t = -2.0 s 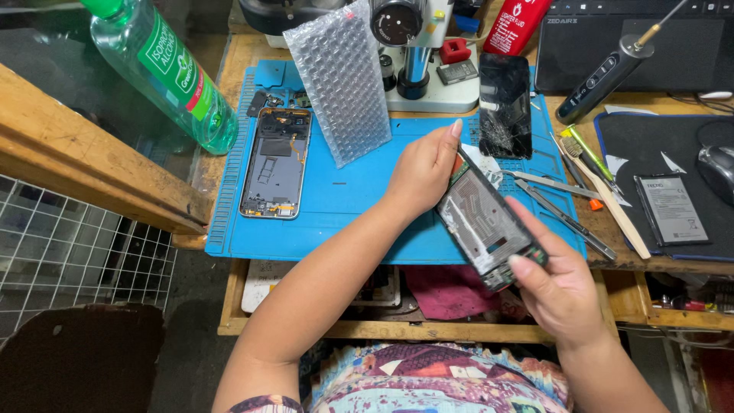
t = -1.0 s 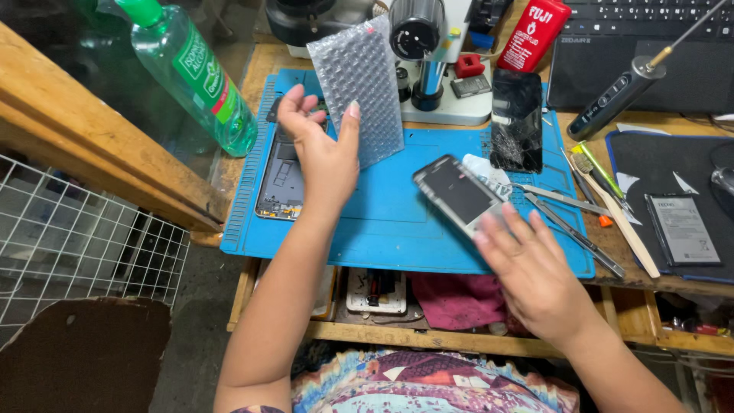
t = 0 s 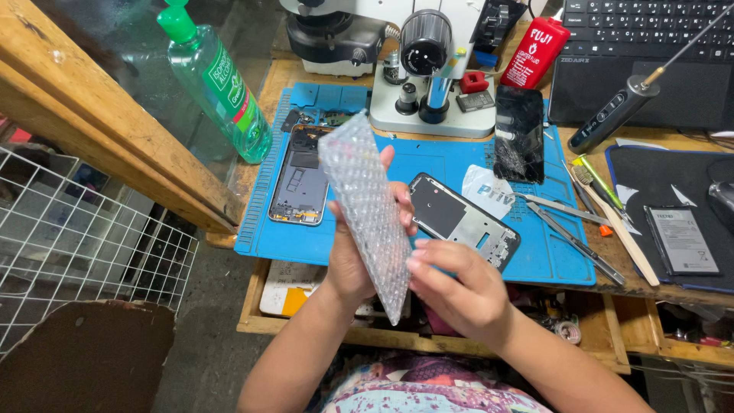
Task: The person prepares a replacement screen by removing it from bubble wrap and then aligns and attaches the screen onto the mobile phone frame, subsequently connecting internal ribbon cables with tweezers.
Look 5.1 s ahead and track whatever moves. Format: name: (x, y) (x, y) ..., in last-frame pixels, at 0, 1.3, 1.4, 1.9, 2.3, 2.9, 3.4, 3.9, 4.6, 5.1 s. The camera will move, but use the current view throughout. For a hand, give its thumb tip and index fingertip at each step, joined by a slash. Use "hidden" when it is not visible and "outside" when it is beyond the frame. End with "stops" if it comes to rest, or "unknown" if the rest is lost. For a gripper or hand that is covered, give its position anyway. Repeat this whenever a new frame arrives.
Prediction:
bubble wrap sleeve: (367, 216) (419, 288) (428, 300) (407, 311) (414, 307) (401, 310) stops
replacement screen with orange ribbon cable: (367, 218) (434, 290) (442, 302) (596, 304) (622, 287) (500, 258) (360, 224) (354, 237) (389, 251) (401, 252)
left hand: (332, 208)/(386, 155) (423, 306)/(420, 242) (424, 309)/(436, 256) (397, 346)/(403, 275) (403, 357)/(403, 288) (477, 287)/(476, 228) (371, 286)/(396, 191) (351, 294)/(395, 205) (389, 308)/(406, 209) (399, 312)/(419, 239)
right hand: (412, 277)/(412, 263) (497, 306)/(485, 288) (492, 317)/(475, 297) (644, 308)/(653, 280) (684, 301)/(699, 250) (536, 264)/(531, 241) (500, 289)/(511, 237) (460, 271)/(446, 257) (431, 240)/(422, 218) (398, 259)/(407, 225)

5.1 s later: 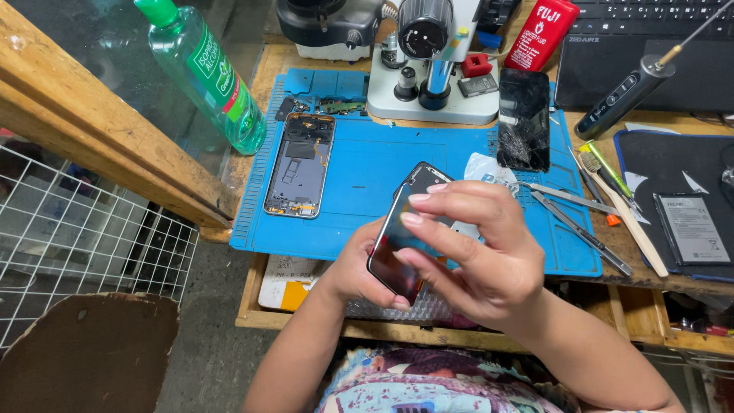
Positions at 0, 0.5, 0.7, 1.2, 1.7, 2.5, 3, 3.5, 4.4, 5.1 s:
black phone mid-frame with circuit boards: (429, 184) (429, 184) (429, 184) (429, 184) (429, 184) (457, 212) (458, 212) (468, 205) (444, 169) (446, 167)
replacement screen with orange ribbon cable: (404, 244) (372, 228) (396, 246) (422, 263) (530, 187) (630, 208) (692, 227) (657, 201) (528, 132) (461, 156)
left hand: (402, 305)/(423, 229) (410, 292)/(398, 192) (448, 268)/(381, 187) (448, 245)/(395, 205) (475, 230)/(478, 208) (406, 232)/(434, 143) (408, 223)/(428, 159) (432, 223)/(450, 149) (436, 171)/(421, 86) (432, 142)/(426, 95)
right hand: (400, 252)/(410, 217) (527, 281)/(556, 263) (446, 296)/(460, 274) (458, 259)/(459, 235) (535, 223)/(539, 201) (552, 270)/(612, 190) (607, 280)/(680, 192) (580, 278)/(624, 184) (502, 218)/(506, 131) (488, 198)/(454, 129)

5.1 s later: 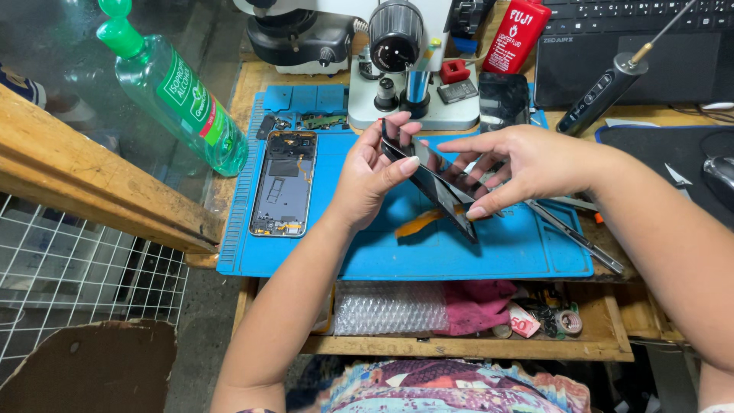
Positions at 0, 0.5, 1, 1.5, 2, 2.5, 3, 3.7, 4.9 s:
black phone mid-frame with circuit boards: (427, 187) (426, 186) (430, 196) (440, 213) (445, 223) (444, 229) (442, 234) (434, 240) (430, 237)
replacement screen with orange ribbon cable: (442, 174) (437, 170) (437, 170) (440, 184) (445, 194) (446, 201) (443, 203) (435, 218) (431, 217)
left hand: (411, 163)/(403, 115) (409, 161)/(397, 120) (419, 184)/(384, 128) (437, 220)/(384, 148) (457, 241)/(396, 167) (460, 246)/(397, 172) (447, 235)/(398, 163) (440, 259)/(390, 174) (446, 252)/(393, 181)
right hand: (471, 216)/(434, 147) (486, 197)/(475, 144) (498, 213)/(498, 205) (504, 214)/(511, 208) (500, 211)/(502, 209) (500, 212)/(499, 218) (493, 239)/(494, 236) (482, 244)/(486, 246) (484, 232)/(487, 230)

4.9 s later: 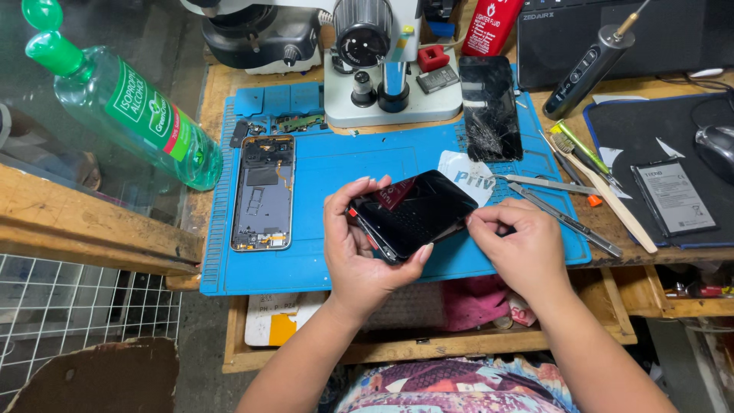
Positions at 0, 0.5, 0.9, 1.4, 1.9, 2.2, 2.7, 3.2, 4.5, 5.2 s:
black phone mid-frame with circuit boards: (415, 233) (412, 232) (408, 219) (410, 211) (409, 212) (409, 215) (417, 228) (417, 250) (404, 240) (402, 241)
replacement screen with orange ribbon cable: (414, 212) (412, 212) (407, 198) (410, 193) (409, 196) (410, 199) (418, 208) (420, 235) (405, 232) (402, 232)
left hand: (430, 249)/(367, 180) (425, 245)/(366, 180) (393, 215)/(347, 167) (374, 204)/(344, 166) (374, 198)/(348, 167) (371, 196)/(350, 167) (373, 213)/(357, 164) (400, 261)/(376, 160) (343, 226)/(359, 165) (337, 223)/(360, 158)
right hand: (472, 221)/(475, 219) (470, 229)/(472, 223) (484, 237)/(483, 220) (468, 238)/(473, 208) (476, 237)/(473, 214) (478, 242)/(476, 221) (474, 295)/(465, 208) (466, 293)/(443, 241) (468, 308)/(471, 250) (477, 281)/(458, 257)

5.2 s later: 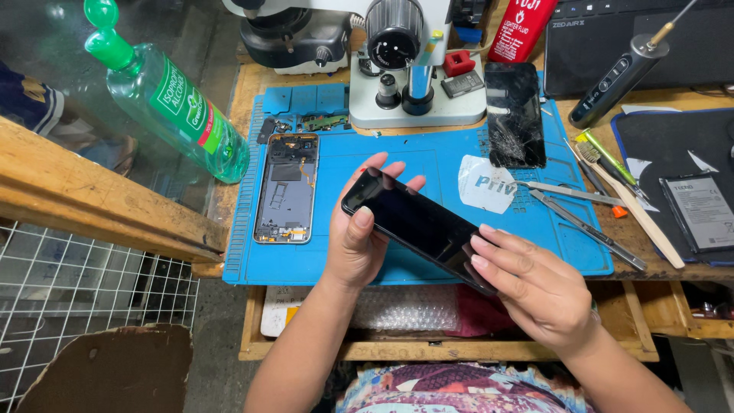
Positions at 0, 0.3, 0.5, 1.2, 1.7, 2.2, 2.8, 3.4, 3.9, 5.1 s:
black phone mid-frame with circuit boards: (422, 239) (426, 244) hidden hidden hidden (467, 282) (470, 247) (428, 213) (429, 231) (429, 233)
replacement screen with orange ribbon cable: (422, 229) (426, 236) (429, 247) (452, 253) (460, 301) (468, 269) (470, 245) (432, 215) (432, 232) (431, 234)
left hand: (361, 216)/(383, 156) (362, 242)/(380, 154) (359, 284)/(382, 159) (380, 275)/(391, 247) (359, 342)/(377, 336) (381, 259)/(392, 239) (392, 213)/(403, 206) (372, 242)/(440, 182) (375, 208)/(457, 201) (378, 209)/(450, 202)
right hand: (495, 282)/(477, 256) (489, 282)/(481, 266) (496, 295)/(483, 278) (508, 287)/(510, 276) (516, 311)/(511, 313) (527, 303)/(532, 289) (532, 284)/(523, 256) (476, 274)/(467, 239) (469, 308)/(483, 264) (470, 294)/(476, 272)

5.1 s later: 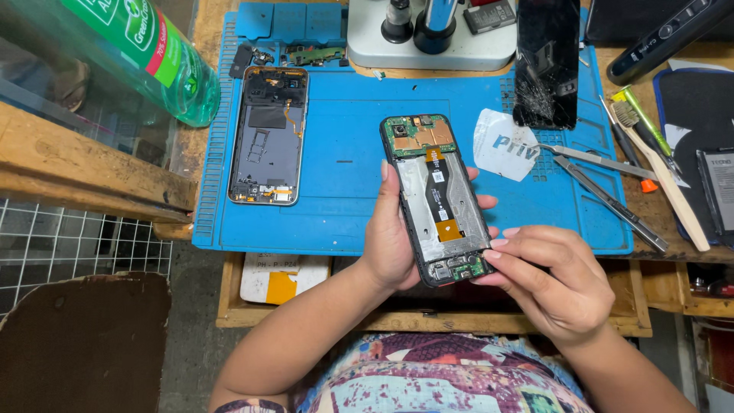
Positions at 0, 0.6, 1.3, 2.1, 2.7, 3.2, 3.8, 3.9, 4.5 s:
black phone mid-frame with circuit boards: (437, 201) (448, 211) (450, 214) (450, 220) (447, 217) (452, 218) (437, 207) (429, 202) (428, 203)
replacement screen with orange ribbon cable: (439, 202) (449, 211) (450, 214) (450, 219) (447, 216) (452, 217) (440, 207) (434, 203) (419, 204)
left hand: (378, 167)/(464, 164) (395, 162)/(483, 183) (396, 165)/(484, 187) (404, 169)/(478, 186) (402, 169)/(478, 181) (425, 179)/(490, 192) (408, 185)/(475, 167) (398, 195)/(459, 164) (429, 269)/(392, 152)
right hand: (479, 273)/(492, 252) (474, 296)/(495, 265) (478, 292)/(492, 268) (477, 305)/(492, 270) (474, 296)/(484, 269) (477, 297)/(488, 275) (573, 242)/(584, 226) (543, 241)/(560, 206) (455, 294)/(451, 223)

